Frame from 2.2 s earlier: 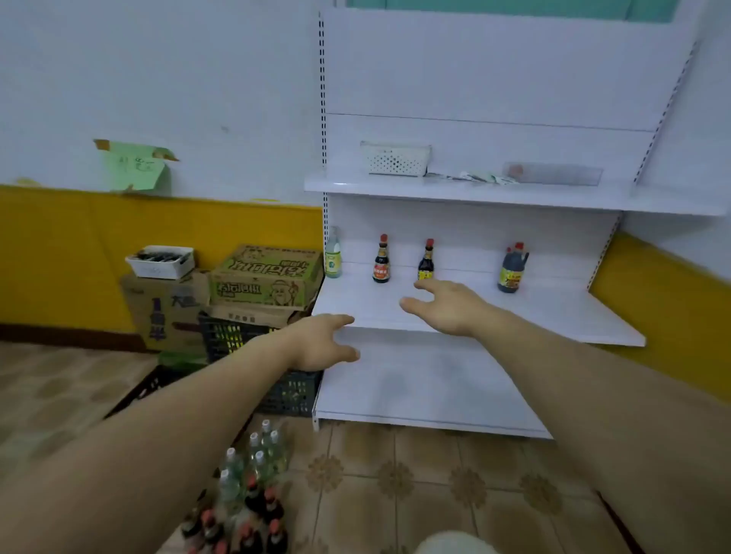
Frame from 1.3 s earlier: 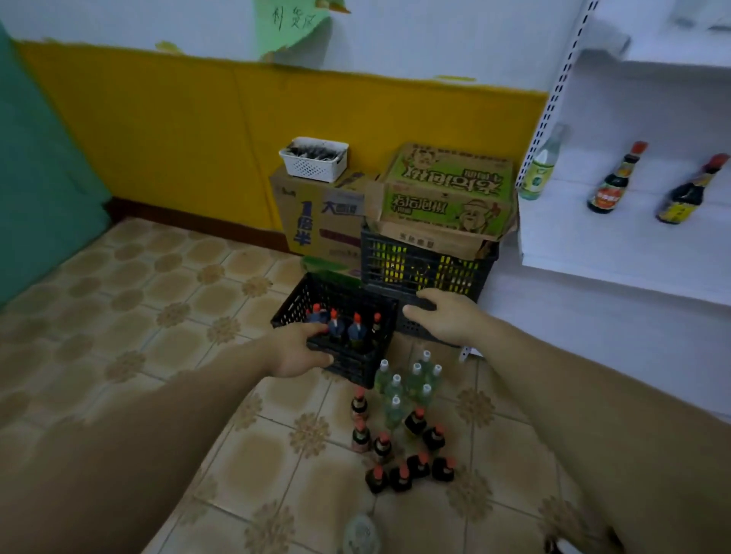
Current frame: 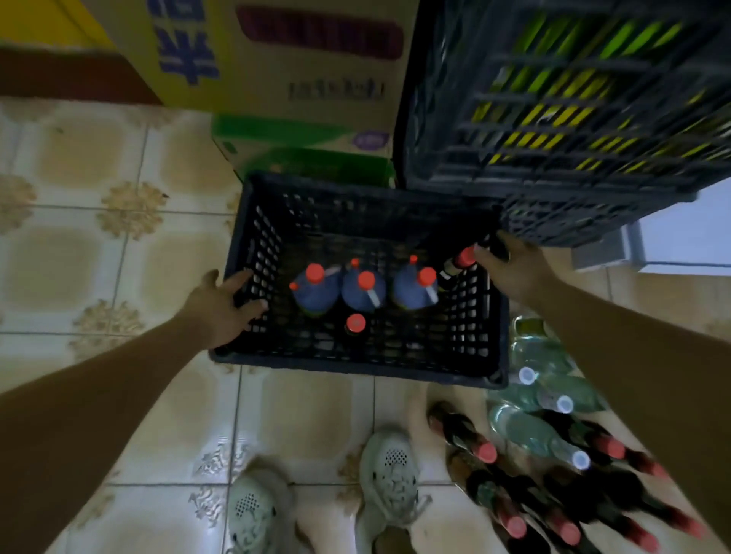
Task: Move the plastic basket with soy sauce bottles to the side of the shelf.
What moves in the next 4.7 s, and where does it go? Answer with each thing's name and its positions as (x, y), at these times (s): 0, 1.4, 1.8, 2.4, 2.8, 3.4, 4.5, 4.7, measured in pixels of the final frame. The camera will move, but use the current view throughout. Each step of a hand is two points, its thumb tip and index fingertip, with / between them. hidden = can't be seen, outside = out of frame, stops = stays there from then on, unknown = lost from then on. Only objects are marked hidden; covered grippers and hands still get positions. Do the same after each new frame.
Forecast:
large dark soy sauce jug: (315, 290) outside hidden hidden hidden hidden hidden outside
large light soy sauce jug: (363, 290) (251, 349) hidden hidden hidden hidden hidden outside

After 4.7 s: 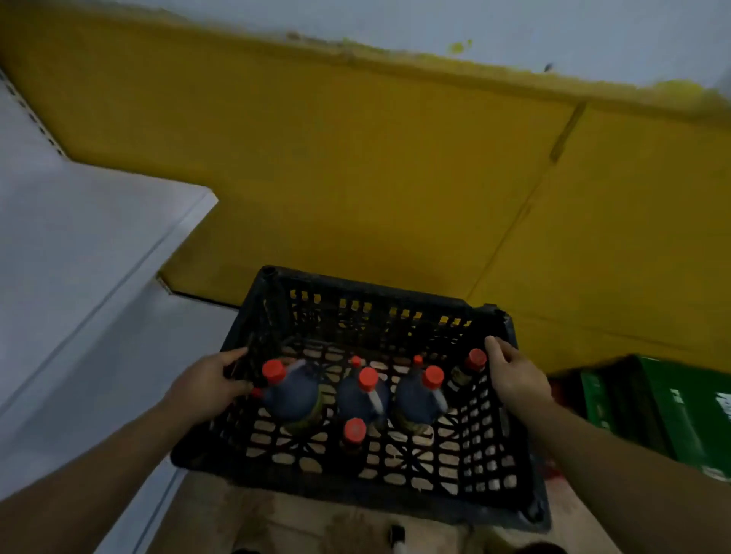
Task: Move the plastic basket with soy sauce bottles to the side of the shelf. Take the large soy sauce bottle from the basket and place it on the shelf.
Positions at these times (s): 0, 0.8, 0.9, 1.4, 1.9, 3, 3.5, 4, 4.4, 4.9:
large dark soy sauce jug: (292, 396) (345, 397) (344, 396) (345, 397) (338, 395) outside outside outside outside outside
large light soy sauce jug: (420, 397) (403, 399) stops
left hand: (254, 387)/(247, 347) (313, 398)/(310, 379) (316, 397)/(309, 378) (342, 413)/(339, 398) (325, 415)/(317, 389) outside/(112, 525) outside outside outside outside
right hand: (487, 339)/(497, 336) (437, 372)/(445, 370) (435, 372)/(445, 369) (354, 393)/(347, 374) (337, 385)/(345, 386) (101, 535)/(108, 400) outside outside outside outside

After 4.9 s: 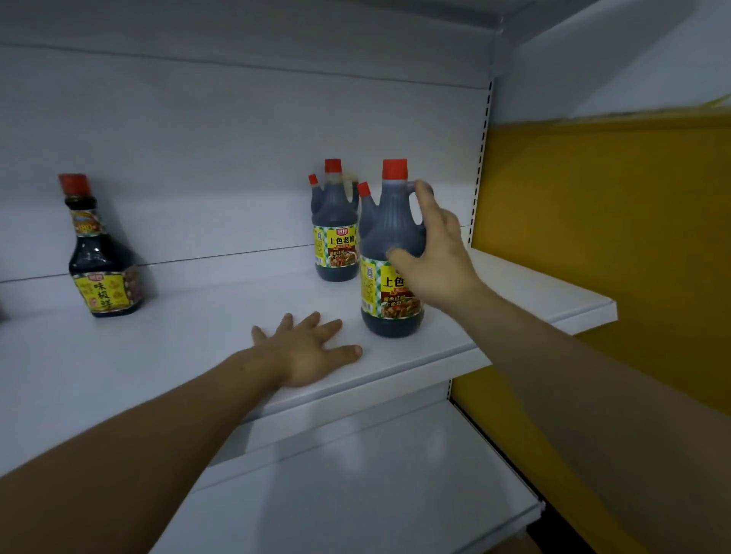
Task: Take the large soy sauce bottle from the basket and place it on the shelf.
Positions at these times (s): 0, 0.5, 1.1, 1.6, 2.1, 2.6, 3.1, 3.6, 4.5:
large dark soy sauce jug: (392, 254) (398, 234) (382, 224) (379, 221) (378, 221) (371, 222) stops
left hand: (360, 343)/(342, 316) (358, 349)/(341, 317) (366, 352)/(346, 314) (363, 350)/(345, 315) (362, 350)/(344, 316) (377, 358)/(350, 324) outside/(647, 553) unknown
right hand: (384, 252)/(417, 181) (382, 253)/(414, 200) (372, 238)/(399, 200) (375, 231)/(401, 202) (342, 241)/(391, 208) (399, 283)/(440, 247) outside outside outside

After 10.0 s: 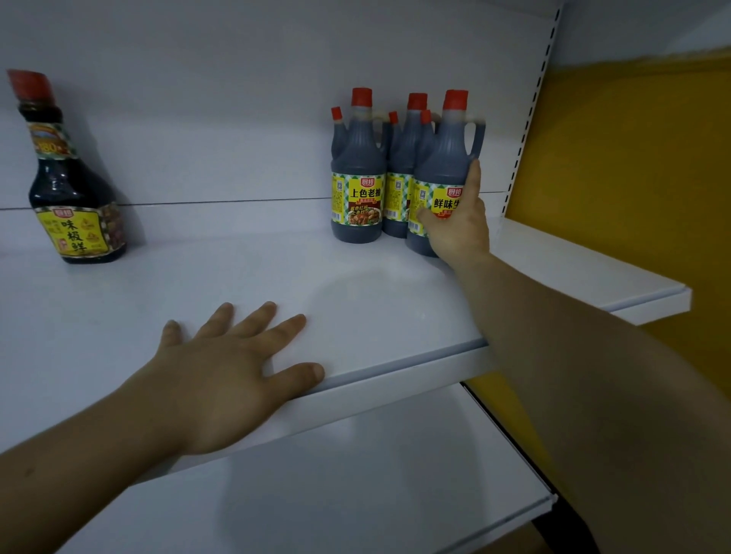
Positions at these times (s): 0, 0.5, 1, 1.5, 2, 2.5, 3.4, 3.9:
left hand: (312, 371)/(309, 303) (324, 372)/(309, 308) (414, 448)/(376, 346) unknown
right hand: (419, 210)/(475, 159) (410, 216)/(471, 159) (526, 264)/(577, 204) unknown

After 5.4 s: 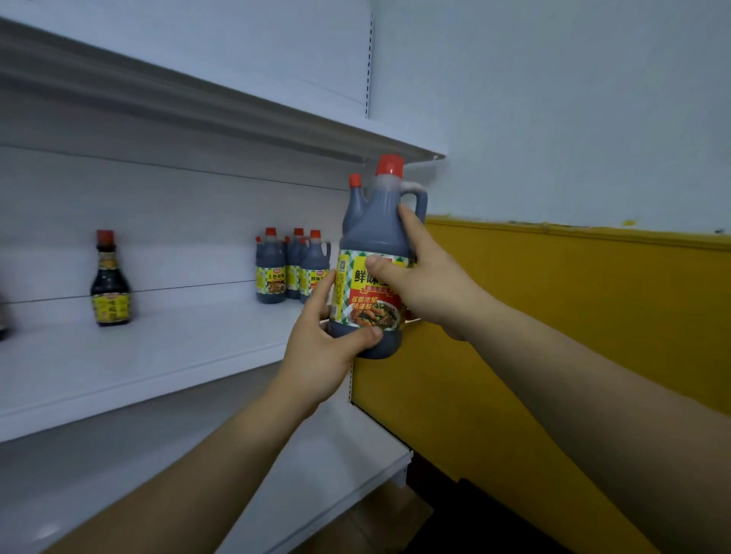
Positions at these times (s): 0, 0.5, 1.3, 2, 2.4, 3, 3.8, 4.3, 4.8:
large light soy sauce jug: (376, 263) (310, 292) (292, 278) (285, 271) (285, 269) (285, 271) (285, 271) hidden hidden
left hand: (378, 329)/(341, 264) (295, 348)/(270, 305) (249, 345)/(229, 334) (251, 340)/(230, 330) (251, 341)/(231, 331) (246, 347)/(232, 333) (459, 370)/(447, 331) (613, 463)/(601, 414) outside/(587, 513)
right hand: (363, 254)/(401, 196) (289, 298)/(318, 249) (282, 283)/(304, 254) (278, 276)/(299, 256) (281, 276)/(301, 256) (291, 291)/(309, 277) (479, 310)/(500, 292) (670, 402)/(706, 386) (681, 525)/(712, 515)

